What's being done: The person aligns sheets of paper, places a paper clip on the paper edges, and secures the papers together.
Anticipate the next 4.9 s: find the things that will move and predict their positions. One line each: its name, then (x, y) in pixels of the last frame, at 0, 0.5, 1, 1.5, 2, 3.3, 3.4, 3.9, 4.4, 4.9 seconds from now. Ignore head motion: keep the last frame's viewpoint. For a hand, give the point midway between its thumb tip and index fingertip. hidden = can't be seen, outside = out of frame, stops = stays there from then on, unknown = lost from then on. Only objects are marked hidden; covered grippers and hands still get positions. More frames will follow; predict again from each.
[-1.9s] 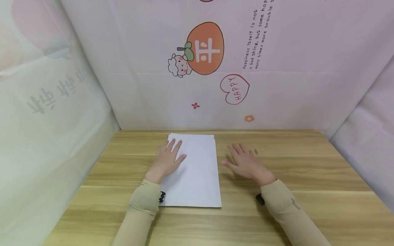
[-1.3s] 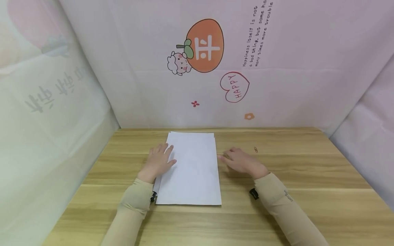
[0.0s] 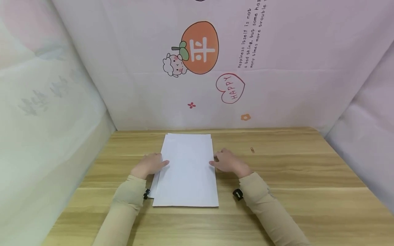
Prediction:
left hand: (168, 159) (169, 160) (169, 157) (170, 153) (173, 152) (176, 151) stops

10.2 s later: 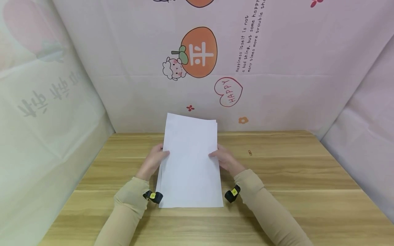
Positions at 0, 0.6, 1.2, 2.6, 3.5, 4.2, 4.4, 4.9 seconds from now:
stack of white paper sheets: (190, 161) (191, 157) (191, 152) (193, 144) (193, 140) stops
left hand: (172, 149) (173, 147) (173, 143) (173, 137) (172, 135) (172, 131) stops
right hand: (214, 150) (214, 146) (217, 142) (219, 134) (219, 130) stops

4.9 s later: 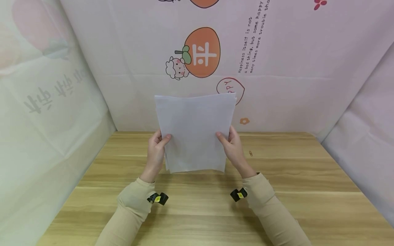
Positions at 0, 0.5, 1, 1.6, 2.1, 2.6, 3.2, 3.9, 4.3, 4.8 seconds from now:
left hand: (174, 130) (174, 130) (174, 131) (175, 131) (175, 132) (176, 132) (176, 135) (180, 143) (181, 149) (181, 156)
right hand: (222, 127) (221, 127) (222, 130) (223, 131) (224, 132) (225, 132) (224, 135) (220, 145) (219, 151) (220, 157)

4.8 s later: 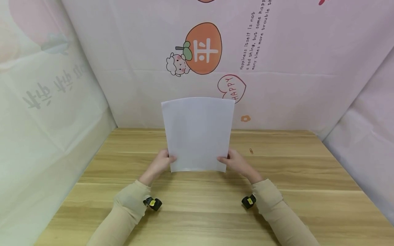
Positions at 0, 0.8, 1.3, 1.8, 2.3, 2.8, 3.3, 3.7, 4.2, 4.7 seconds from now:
right hand: (221, 155) (220, 154) (219, 155) (220, 159) (220, 161) (222, 160) (220, 160) (221, 155) (221, 143) (222, 140)

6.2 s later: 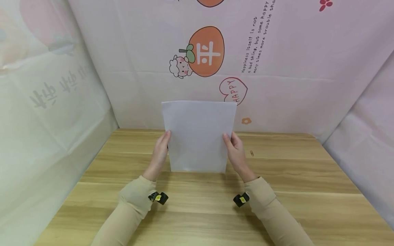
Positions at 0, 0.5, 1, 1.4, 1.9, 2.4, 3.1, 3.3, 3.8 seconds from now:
right hand: (228, 131) (229, 130) (229, 129) (230, 127) (230, 125) (231, 125) (232, 125) (233, 124) (233, 120)

